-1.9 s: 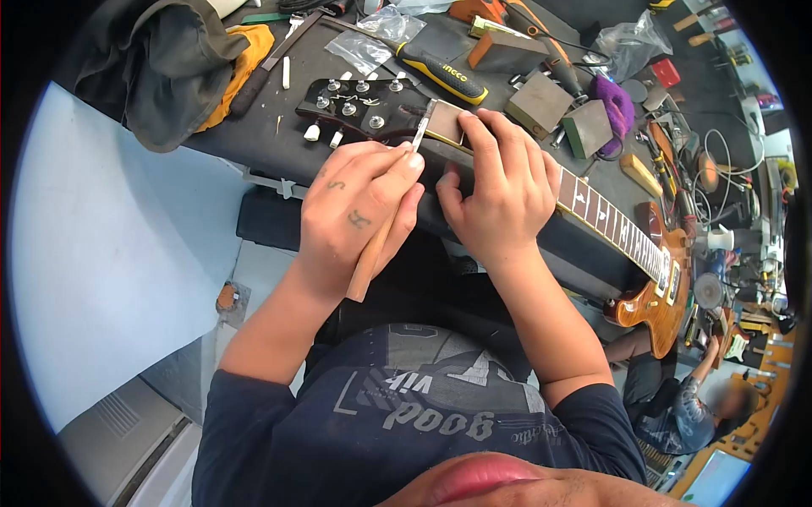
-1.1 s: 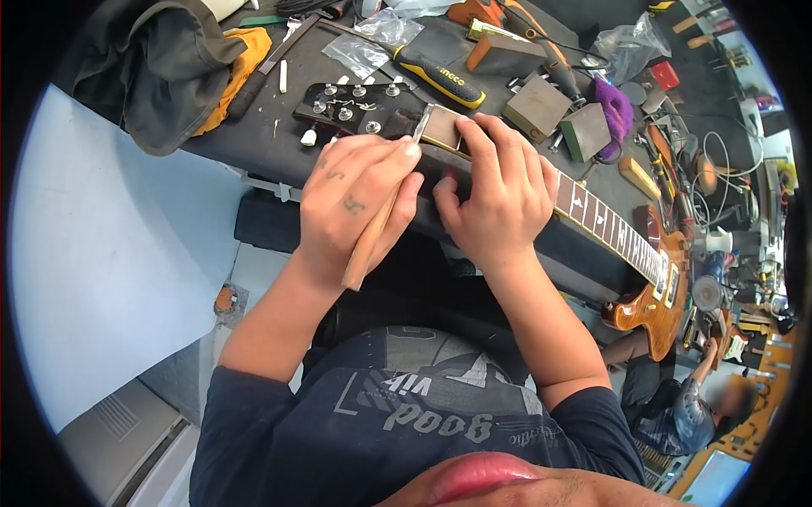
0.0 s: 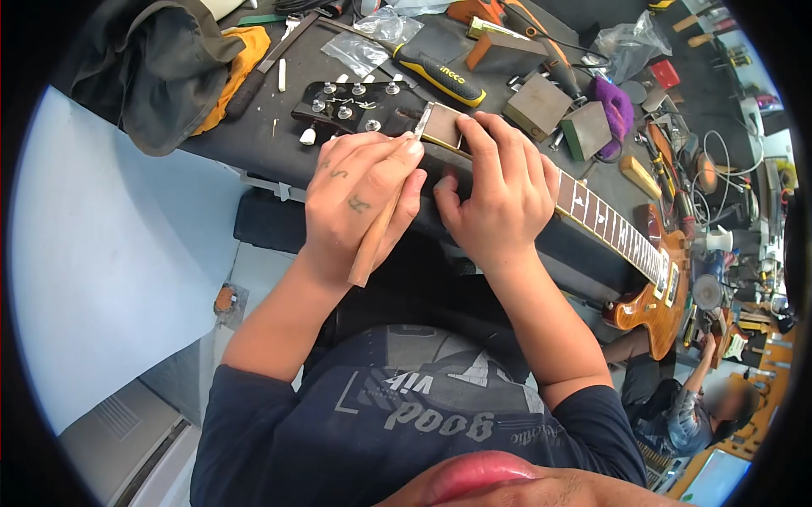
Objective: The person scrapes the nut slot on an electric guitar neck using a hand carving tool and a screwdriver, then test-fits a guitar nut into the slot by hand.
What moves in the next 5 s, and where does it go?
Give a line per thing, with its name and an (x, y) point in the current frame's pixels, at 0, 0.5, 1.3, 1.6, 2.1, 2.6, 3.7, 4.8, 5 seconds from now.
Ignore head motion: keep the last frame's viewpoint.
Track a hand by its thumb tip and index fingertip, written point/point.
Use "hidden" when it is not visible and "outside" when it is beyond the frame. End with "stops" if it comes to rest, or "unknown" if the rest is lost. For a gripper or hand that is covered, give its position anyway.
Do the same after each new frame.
wooden-handled carving tool: (388, 205) (384, 223) (383, 215) (383, 213) (383, 227) (380, 228) (382, 180) (380, 200) (388, 176)
left hand: (408, 170)/(418, 143) (402, 188)/(413, 164) (403, 186)/(413, 159) (404, 182)/(413, 154) (397, 188)/(410, 164) (404, 195)/(410, 168) (401, 169)/(390, 138) (395, 185)/(385, 152) (411, 160)/(403, 122)

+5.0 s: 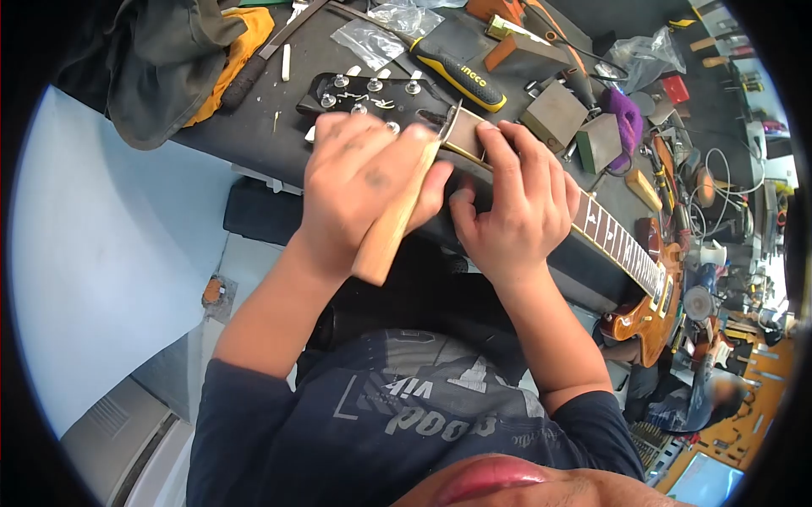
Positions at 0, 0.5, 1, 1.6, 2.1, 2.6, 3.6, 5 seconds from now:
wooden-handled carving tool: (409, 188) (404, 203) (396, 220) (398, 219) (403, 196) (411, 178) (399, 216) (408, 194)
left hand: (432, 169)/(433, 131) (420, 180)/(426, 142) (410, 203)/(416, 170) (419, 194)/(421, 166) (419, 177)/(425, 149) (426, 161)/(433, 130) (418, 198)/(418, 173) (424, 172)/(429, 141)
right hand: (477, 180)/(483, 126) (475, 182)/(465, 119) stops

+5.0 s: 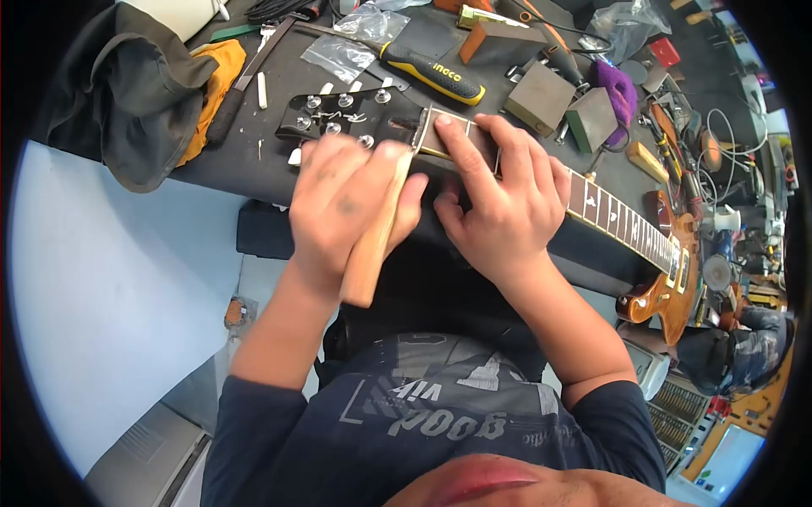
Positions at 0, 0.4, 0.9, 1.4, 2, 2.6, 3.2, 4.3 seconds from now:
wooden-handled carving tool: (388, 205) (378, 225) (313, 167) (318, 260) (354, 221) (396, 206) (403, 191) (400, 211)
left hand: (403, 180)/(398, 150) (396, 198)/(389, 170) (295, 150)/(328, 140) (336, 294)/(338, 231) (372, 230)/(351, 177) (405, 199)/(406, 146) (407, 178)/(418, 128) (425, 234)/(411, 155)
right hand: (461, 183)/(441, 120) (460, 183)/(440, 120) (451, 193)/(463, 125) (533, 200)/(539, 207) (451, 171)/(469, 120) (457, 174)/(472, 120) stops

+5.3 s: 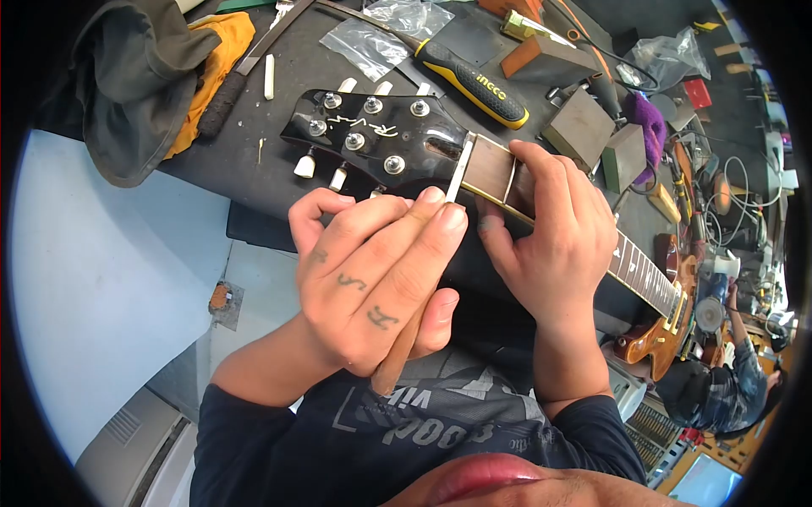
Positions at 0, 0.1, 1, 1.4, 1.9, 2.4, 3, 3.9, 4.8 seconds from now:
wooden-handled carving tool: (429, 273) (432, 274) (436, 279) (443, 269) (683, 416) (660, 190) (676, 229) hidden hidden
black and yellow screwdriver: (429, 52) (429, 52) (429, 52) (429, 52) (429, 52) (433, 55) (439, 59) outside (482, 2)
left hand: (444, 287)/(454, 212) (444, 287)/(455, 212) (446, 281)/(455, 197) (456, 276)/(460, 198) (601, 326)/(603, 140) (625, 166)/(627, 163) (401, 57)/(440, 45) outside (494, 25)/(494, 41)
right hand: (491, 207)/(517, 149) (491, 207)/(517, 149) (497, 208)/(517, 150) (492, 212)/(518, 152) (540, 281)/(599, 258) (505, 317)/(524, 303) (504, 310)/(519, 301) outside outside

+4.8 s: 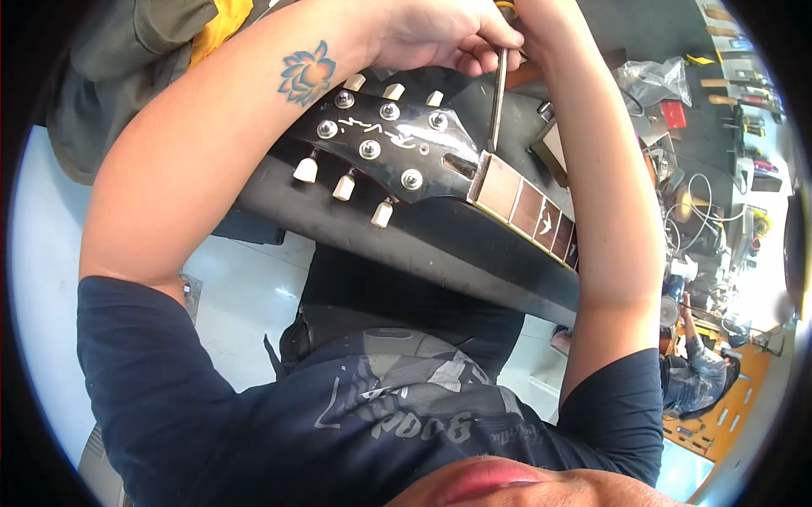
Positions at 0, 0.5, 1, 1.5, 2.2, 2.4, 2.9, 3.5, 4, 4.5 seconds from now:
black and yellow screwdriver: (505, 15) (503, 19) (502, 22) (505, 24) (506, 30) (507, 32) (504, 28) (507, 33) (507, 39) (506, 48)
left hand: (515, 42)/(512, 58) (516, 58)/(514, 66) (517, 70)/(509, 74) (515, 68)/(505, 73) (516, 77)/(501, 75) (516, 77)/(499, 76) (513, 72)/(504, 74) (514, 78)/(500, 77) (512, 87)/(501, 84) (512, 99)/(498, 94)
right hand: outside outside outside outside outside outside outside outside (492, 2)/outside (490, 7)/outside

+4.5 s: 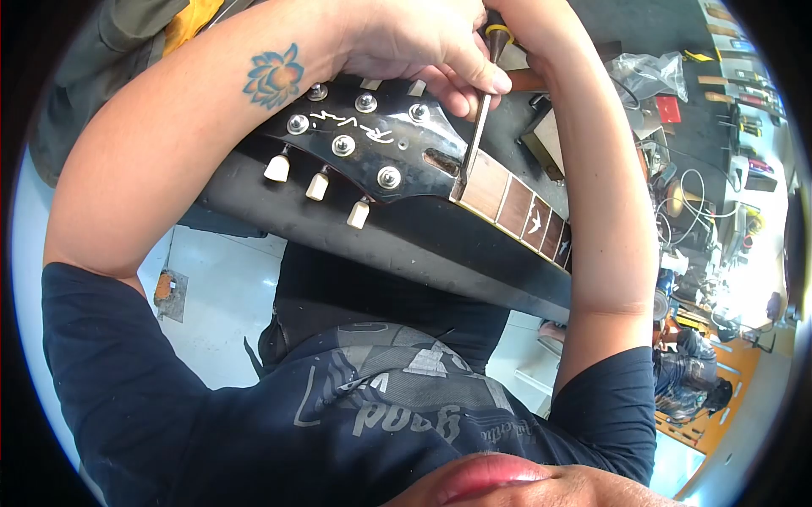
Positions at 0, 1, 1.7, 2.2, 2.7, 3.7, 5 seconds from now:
black and yellow screwdriver: (497, 34) (497, 16) (500, 23) (501, 28) stops
left hand: (503, 88)/(487, 82) (504, 60)/(499, 58) (505, 71)/(491, 70) (502, 78)/(482, 73) (507, 79)/(486, 73) (505, 84)/(481, 79) (508, 95)/(473, 73)

